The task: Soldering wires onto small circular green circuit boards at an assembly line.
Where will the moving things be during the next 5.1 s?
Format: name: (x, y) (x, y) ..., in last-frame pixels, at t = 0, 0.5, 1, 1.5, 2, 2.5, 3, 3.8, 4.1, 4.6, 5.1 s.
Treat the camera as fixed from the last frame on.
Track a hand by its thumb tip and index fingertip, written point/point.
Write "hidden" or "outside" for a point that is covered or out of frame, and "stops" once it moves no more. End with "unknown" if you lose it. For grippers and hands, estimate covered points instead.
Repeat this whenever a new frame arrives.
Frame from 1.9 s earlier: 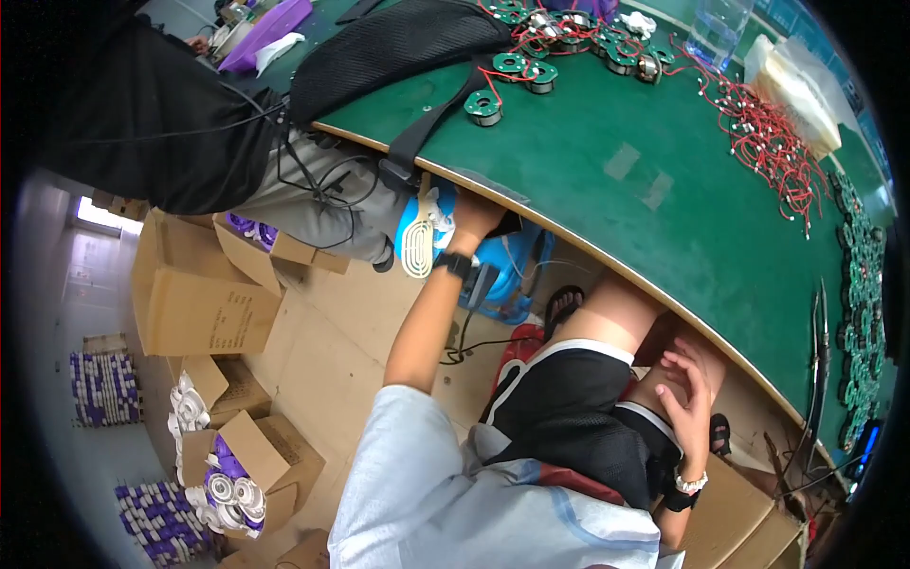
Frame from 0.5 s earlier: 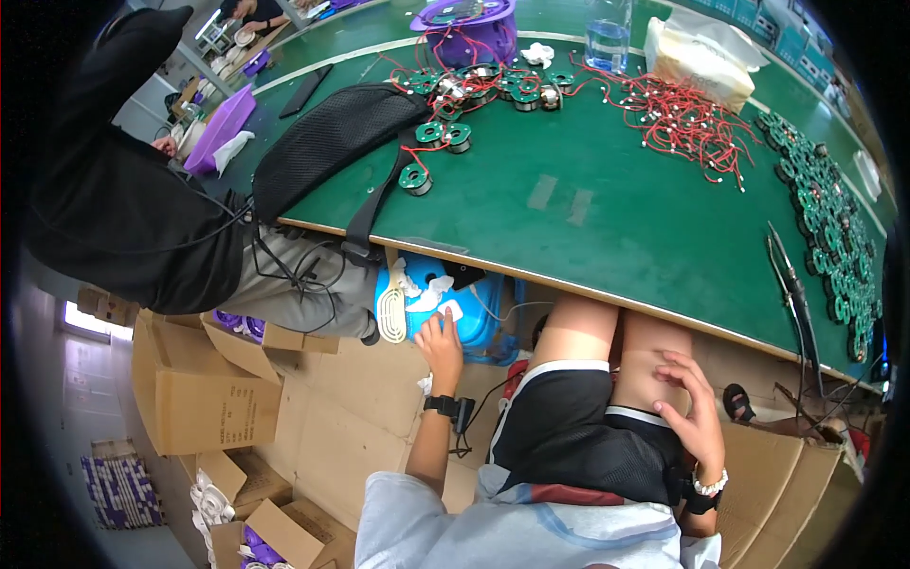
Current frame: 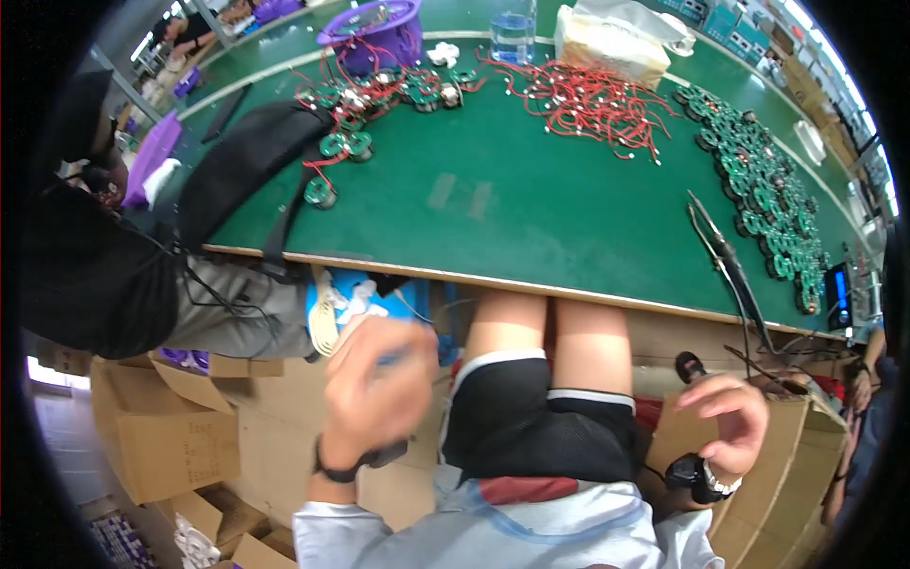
soldering iron: (722, 249) (722, 249) (727, 265) (765, 242) (777, 249) (760, 204) (777, 279) (790, 271) (800, 270) (799, 253) (801, 258)
left hand: (409, 366)/(422, 351) (610, 567)/(634, 538) (576, 406)/(617, 395) (663, 350)/(668, 344) (780, 283)/(783, 280) (774, 228)/(776, 235) (783, 301)/(787, 307) (738, 410)/(811, 397) (764, 539)/(847, 419) outside/(794, 456) (665, 547)/(734, 458)

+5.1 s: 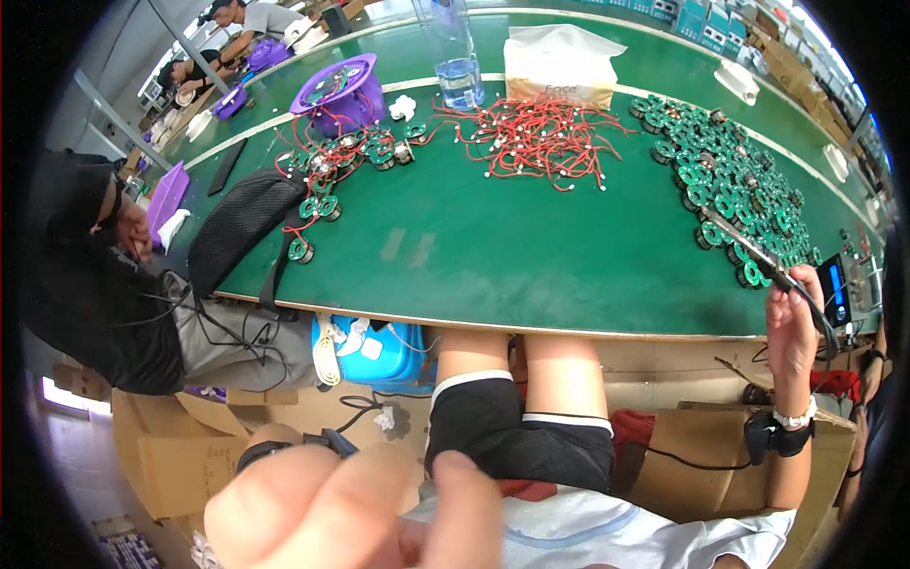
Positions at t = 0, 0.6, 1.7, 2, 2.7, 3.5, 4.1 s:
soldering iron: (768, 265) (763, 278) (749, 274) stops
round green circuit board: (415, 132) (415, 132) (415, 132) (415, 132) (489, 197) stops
left hand: (457, 548)/(494, 491) (369, 129)/(352, 121) (355, 111)/(366, 115) (354, 111)/(365, 116) (459, 134)/(471, 140) (408, 93)/(404, 99) (411, 160)/(390, 144)
right hand: (795, 290)/(792, 269) (783, 299)/(784, 282) (768, 287)/(769, 275) stops

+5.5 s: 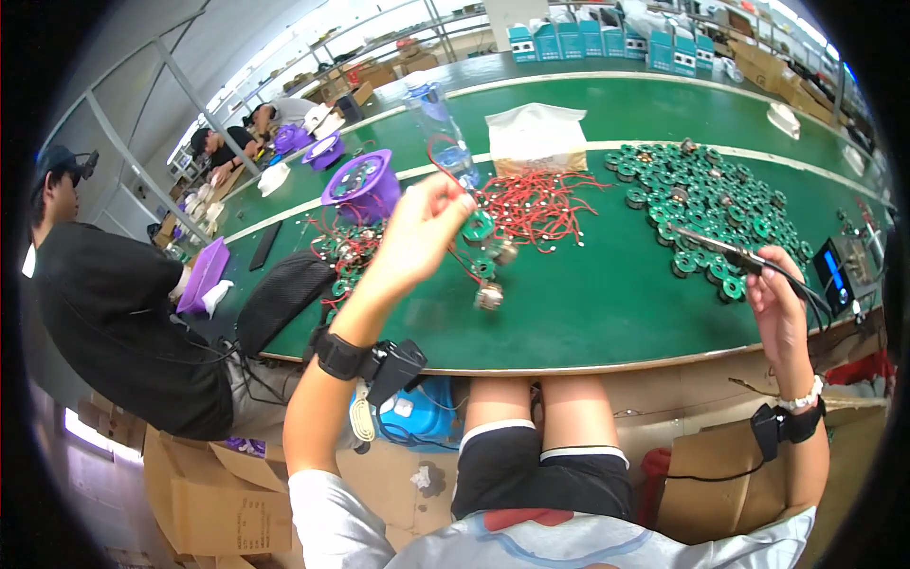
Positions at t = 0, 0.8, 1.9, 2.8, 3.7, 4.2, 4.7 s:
soldering iron: (744, 259) (747, 270) (743, 269) (704, 307) (702, 312) stops
round green circuit board: (489, 296) (563, 286) (568, 301) (625, 291) stops
round green circuit board: (503, 250) hidden (542, 262) stops
round green circuit board: (479, 225) hidden (516, 269) stops
left hand: (471, 200)/(466, 209) (544, 294)/(558, 277) (551, 315)/(561, 300) (572, 311)/(563, 311) (586, 312)/(578, 314) stops
right hand: (767, 268)/(761, 253) (770, 275)/(765, 263) (769, 275)/(763, 267) (726, 308)/(734, 300) (720, 315)/(730, 307) stops

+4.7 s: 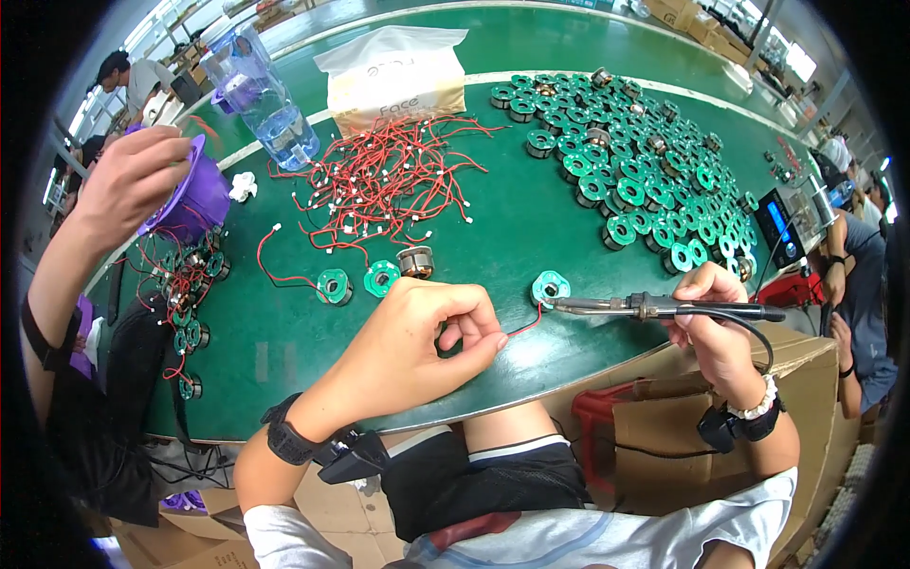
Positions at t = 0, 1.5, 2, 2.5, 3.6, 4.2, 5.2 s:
soldering iron: (651, 306) (675, 274) (688, 261) (688, 259) (680, 257) (675, 275) (666, 276)
round green circuit board: (415, 262) (444, 284) (442, 301) hidden (475, 282) (486, 279) (481, 277)
red wire with white connector: hidden (433, 258) (435, 299) hidden hidden (456, 300) hidden
left hand: (497, 338)/(486, 343) (434, 289)/(451, 236) (444, 319)/(439, 288) (423, 291)/(418, 280) (458, 312)/(455, 304) (459, 307)/(445, 300) (458, 291)/(461, 281)
right hand: (678, 309)/(689, 299) (707, 279)/(712, 272) (716, 267)/(721, 257) (715, 265)/(720, 258) (716, 261)/(719, 257) (703, 278)/(707, 269) (703, 278)/(708, 270)

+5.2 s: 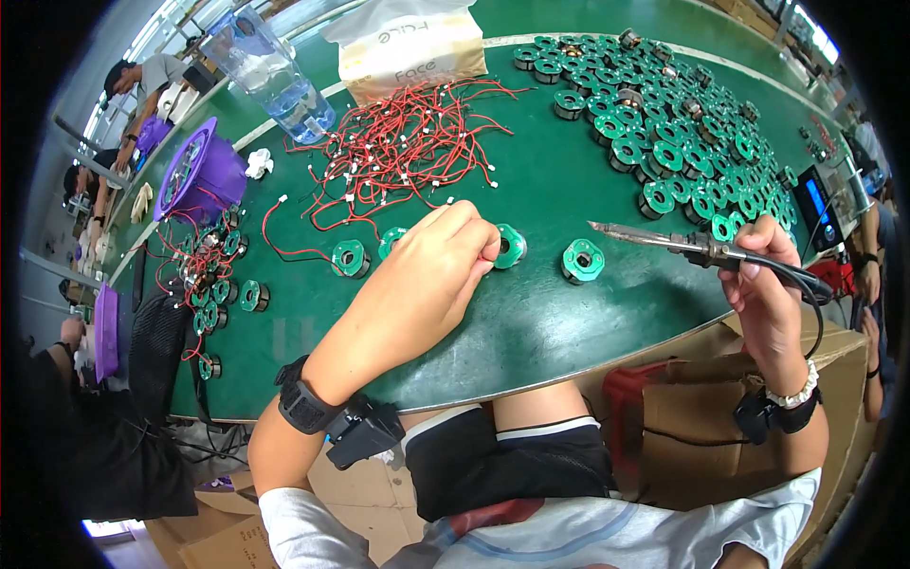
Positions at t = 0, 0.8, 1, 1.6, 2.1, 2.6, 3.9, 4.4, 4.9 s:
soldering iron: (707, 250) (713, 246) (716, 245) (722, 242) (703, 255) (685, 276) hidden hidden hidden
round green circuit board: (506, 246) (490, 286) (487, 297) (546, 274) (545, 261) (547, 266) (551, 273) stops
red wire with white connector: hidden (455, 270) (463, 271) (488, 275) (503, 264) (490, 275) (515, 277) (521, 280) (523, 281)
left hand: (482, 262)/(484, 250) (452, 274)/(455, 266) (455, 286)/(457, 276) (515, 278)/(507, 274) (512, 271)/(512, 261) (512, 280)/(508, 274) (493, 271)/(497, 267) (497, 272)/(505, 270) (501, 277)/(504, 273)

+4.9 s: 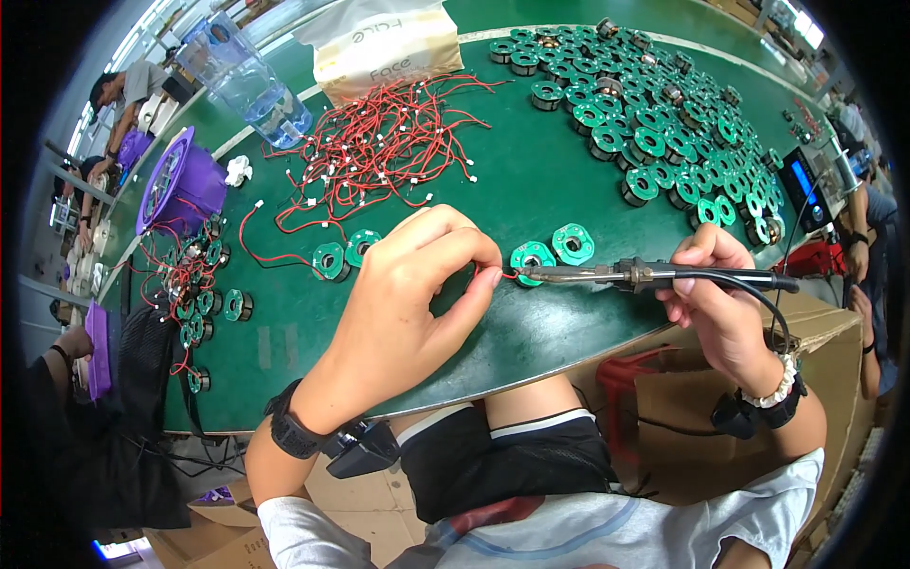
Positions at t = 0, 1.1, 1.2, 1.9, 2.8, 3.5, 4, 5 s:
soldering iron: hidden (713, 187) (713, 186) (704, 192) (637, 248) (632, 249) (629, 249) (673, 213)
round green circuit board: (361, 246) (361, 246) (361, 246) (524, 226) (521, 233) stops
red wire with white connector: (309, 225) hidden hidden (482, 226) (469, 256) (466, 255) (469, 252) hidden
left hand: (482, 273)/(485, 269) (328, 229)/(324, 218) (325, 226)/(318, 221) (474, 226)/(467, 221) (481, 242)/(468, 240) (481, 237)/(470, 239) (476, 236)/(468, 234) (330, 160)/(294, 144)

